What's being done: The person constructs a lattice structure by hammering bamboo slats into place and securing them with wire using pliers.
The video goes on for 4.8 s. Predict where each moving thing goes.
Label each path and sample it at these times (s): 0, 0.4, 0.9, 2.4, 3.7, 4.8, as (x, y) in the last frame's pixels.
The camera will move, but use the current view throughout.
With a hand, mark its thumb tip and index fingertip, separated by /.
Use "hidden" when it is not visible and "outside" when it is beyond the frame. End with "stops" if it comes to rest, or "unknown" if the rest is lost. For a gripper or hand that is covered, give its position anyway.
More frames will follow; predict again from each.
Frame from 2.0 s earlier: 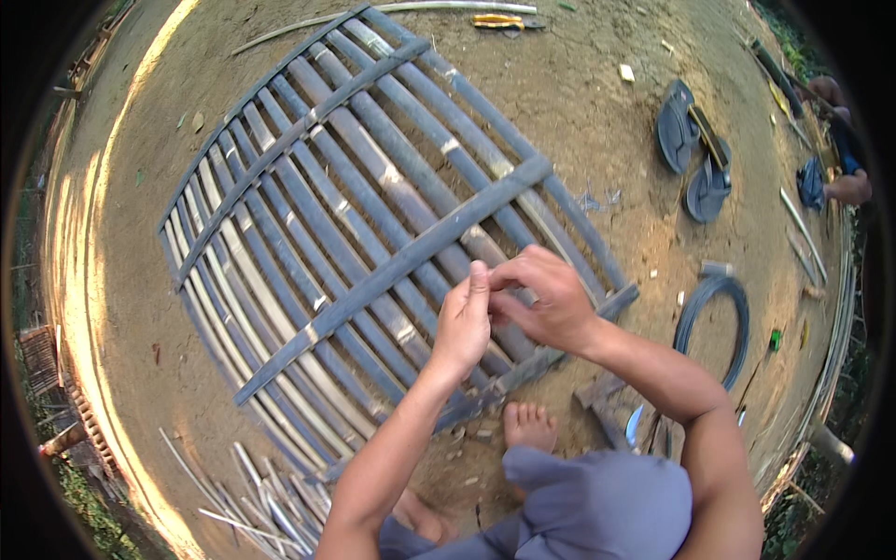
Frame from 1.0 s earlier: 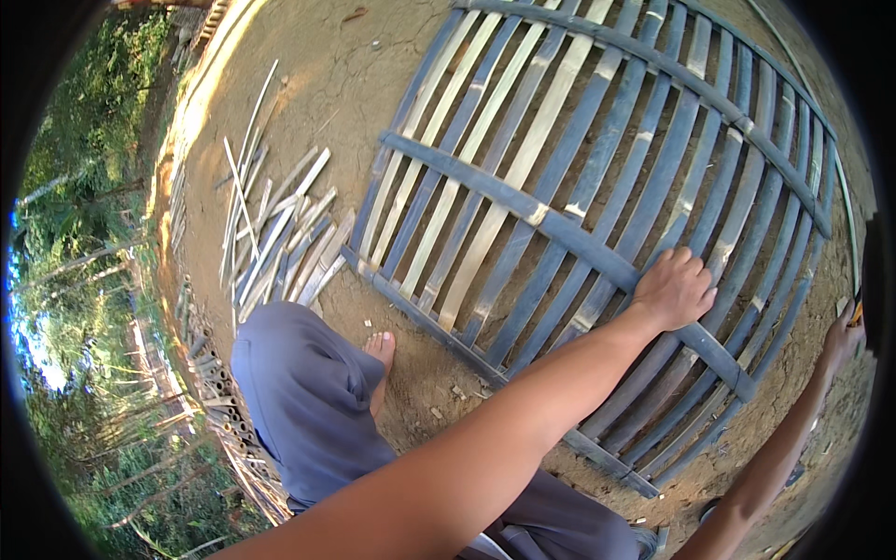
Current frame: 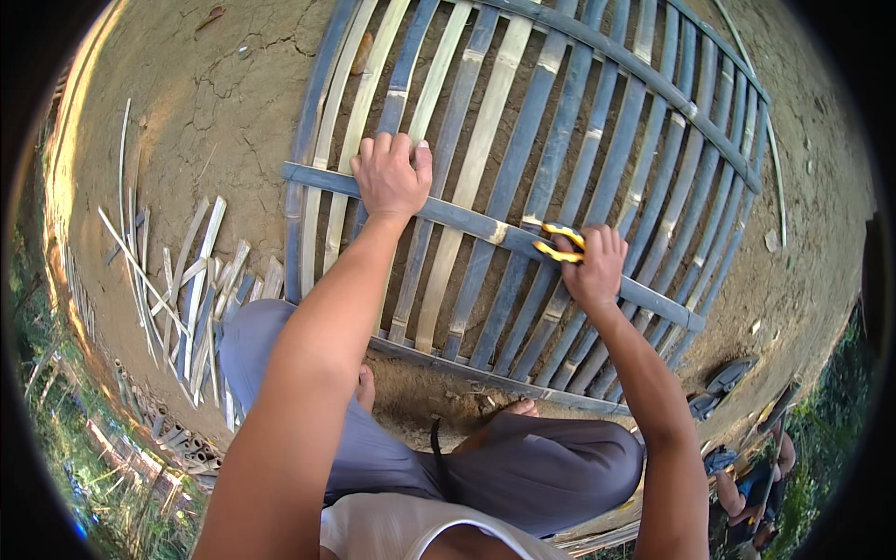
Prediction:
yellow-handled pliers: (557, 241) (550, 244) (542, 244) (513, 56) (352, 122) (258, 101)
left hand: (422, 147)/(408, 154) (423, 134)/(408, 143) (314, 208)/(299, 215) (391, 16)/(362, 30) (391, 144)/(393, 143) (307, 131)/(330, 126)
right hand: (561, 245)/(579, 239) (560, 235)/(579, 226) (572, 245)/(579, 226) (524, 84)/(544, 79) (267, 154)/(269, 89) (380, 73)/(384, 62)

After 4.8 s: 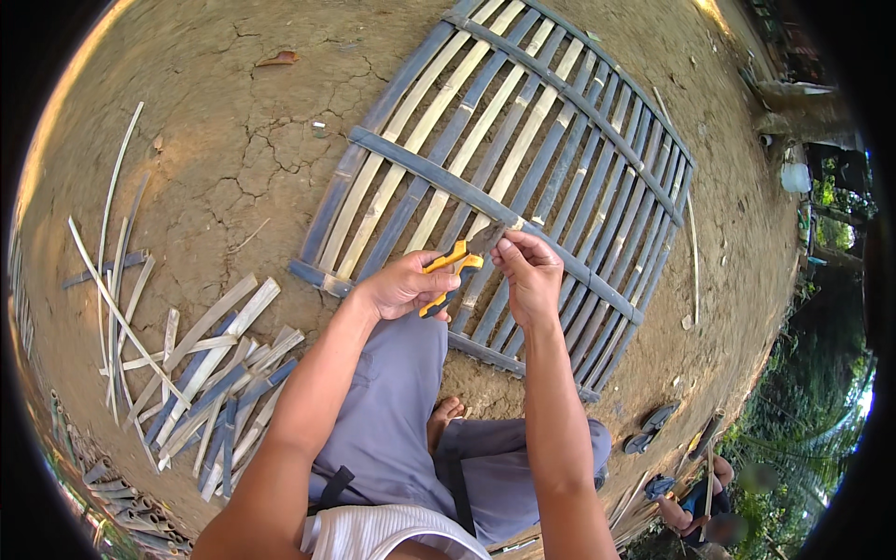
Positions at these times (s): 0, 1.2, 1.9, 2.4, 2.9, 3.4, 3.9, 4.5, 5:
yellow-handled pliers: (456, 260) (470, 289) (469, 278) (463, 237) (430, 198) (421, 193) (399, 184) (426, 201) (434, 209)
hatchet with dark handle: hidden hidden hidden hidden hidden (534, 479) (534, 479) (543, 480) (602, 247)
left hand: (456, 278)/(460, 272) (470, 311)/(461, 305) (467, 313)/(452, 288) (458, 271)/(450, 256) (430, 226)/(414, 216) (423, 221)/(404, 208) (409, 210)/(388, 197) (422, 227)/(405, 210) (431, 233)/(414, 213)
right hand: (503, 242)/(505, 233) (516, 262)/(517, 249) (511, 255)/(510, 244) (534, 263)/(538, 237) (542, 431)/(550, 420) (521, 467)/(527, 463) (515, 491)/(528, 494) (532, 495)/(534, 495) (584, 323)/(602, 302)

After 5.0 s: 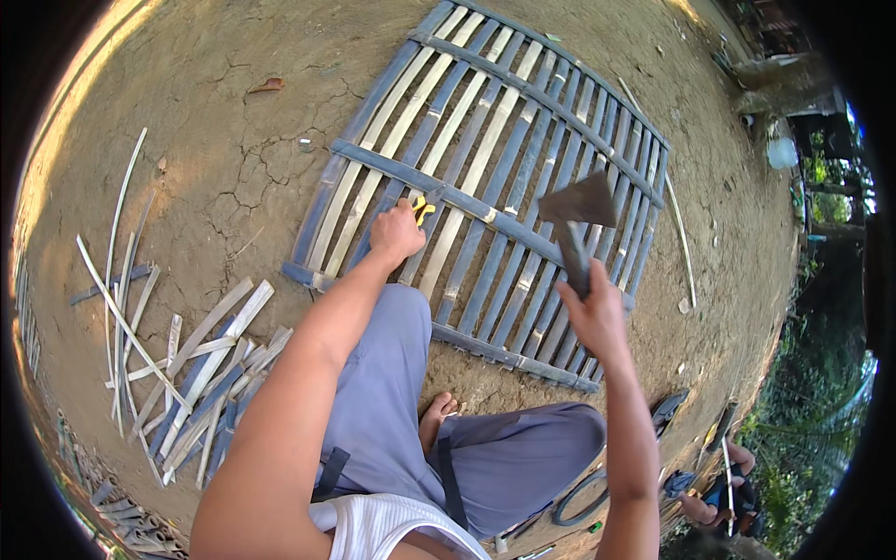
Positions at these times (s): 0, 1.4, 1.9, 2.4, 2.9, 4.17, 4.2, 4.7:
yellow-handled pliers: (421, 209) (431, 213) (374, 205) (391, 143) (395, 141) (301, 262) (299, 268) (435, 284)
hatchet with dark handle: (574, 224) (468, 208) (495, 205) (538, 221) (471, 205) (529, 447) (530, 448) (538, 437)
left hand: (419, 230)/(404, 213) (416, 233)/(408, 215) (396, 210)/(368, 214) (402, 170)/(374, 152) (406, 164)/(378, 148) (309, 260)/(308, 260) (305, 265)/(306, 265) (445, 264)/(445, 274)
right hand: (562, 290)/(578, 270) (465, 244)/(482, 229) (471, 241)/(497, 224) (472, 231)/(500, 216) (465, 241)/(486, 229) (506, 456)/(507, 460) (505, 457)/(509, 461) outside

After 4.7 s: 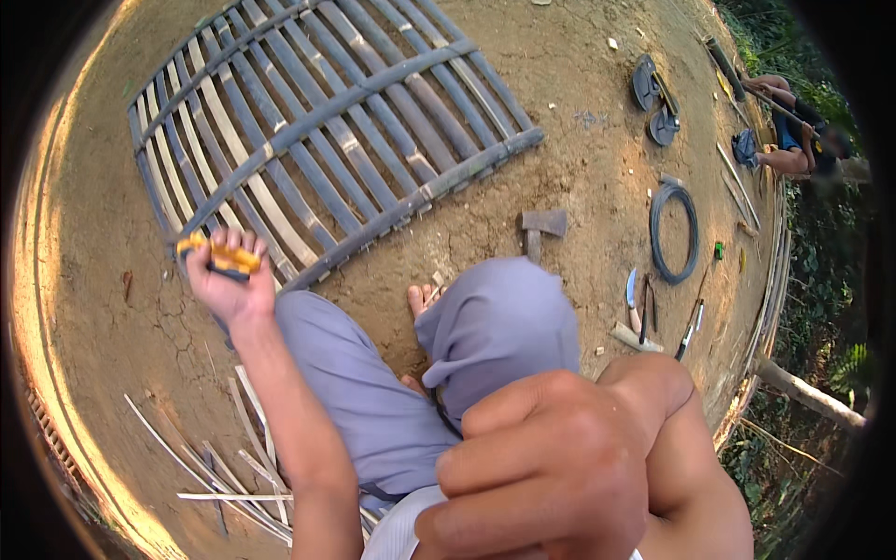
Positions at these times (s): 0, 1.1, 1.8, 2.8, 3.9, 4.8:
bamboo lattice panel: (308, 105) (308, 105) (308, 105) (291, 104) (235, 175) (252, 174)
yellow-handled pliers: (217, 255) (552, 227) (581, 176) (605, 171) stops
left hand: (202, 240)/(217, 240) (548, 276)/(524, 232) (409, 220)/(420, 232) (406, 218)/(417, 231) (271, 385)/(291, 353) (270, 399)/(273, 396)
right hand: (464, 543)/(478, 539) (546, 225)/(538, 217) (571, 195)/(580, 187) (530, 115)/(544, 118) (465, 157)/(467, 166) (391, 28)/(383, 24)

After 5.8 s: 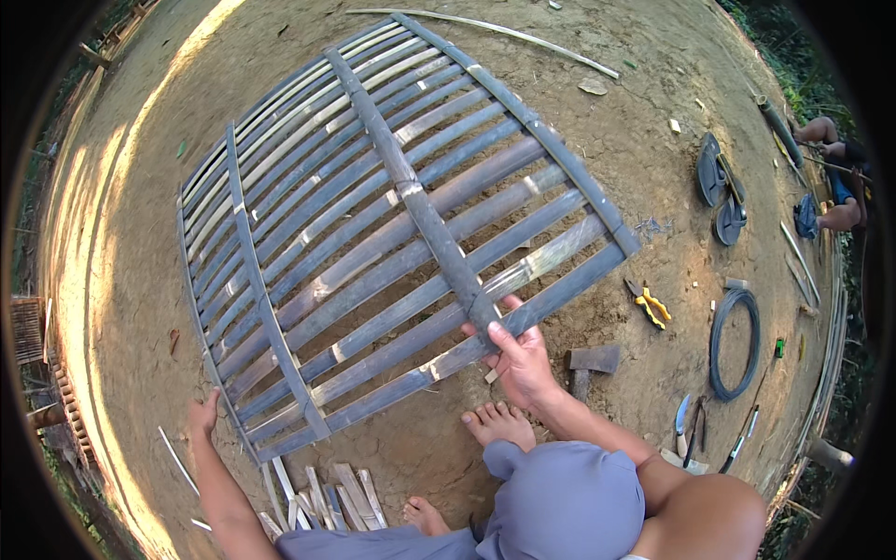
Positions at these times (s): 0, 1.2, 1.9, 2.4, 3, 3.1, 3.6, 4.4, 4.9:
bamboo lattice panel: (357, 217) (361, 243) stops
hatchet with dark handle: (588, 370) (591, 366) (526, 279) (501, 282) (494, 282) (502, 280) (506, 264) (509, 266) (531, 253)
left hand: (207, 391)/(206, 398) (458, 282)/(454, 274) (468, 286)/(465, 276) (471, 286)/(454, 268) (472, 284)/(453, 270) (471, 282)/(453, 269) (491, 313)/(433, 281) unknown
right hand: (494, 324)/(507, 295) (571, 404)/(574, 394) (522, 328)/(532, 296) (514, 320)/(520, 288) (508, 319)/(509, 287) (507, 318)/(510, 286) (514, 310)/(517, 276) (518, 304)/(523, 279) (499, 304)/(504, 275)

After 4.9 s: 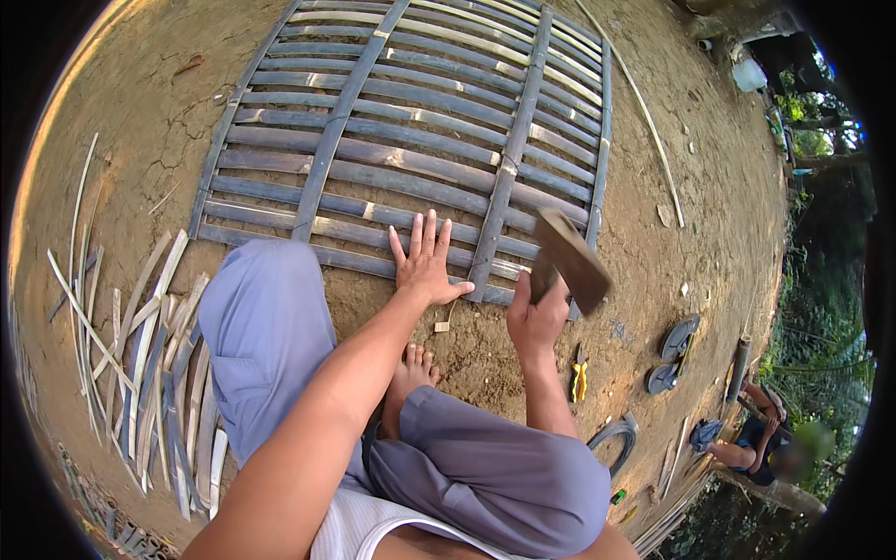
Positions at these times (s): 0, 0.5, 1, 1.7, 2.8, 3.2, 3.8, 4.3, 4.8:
bamboo lattice panel: (420, 140) (420, 140) (420, 140) (420, 140) (378, 109) (381, 101) (489, 142) stops
hatchet with dark handle: (564, 262) (512, 245) (537, 339) (529, 372) stops
right hand: (517, 273)/(542, 257) (508, 287)/(525, 276) (509, 359)/(517, 358) (577, 271)/(591, 279) (580, 134)/(553, 137) (570, 115)/(568, 118) (560, 263)/(556, 267) (456, 350)/(446, 333) (619, 333)/(620, 333)

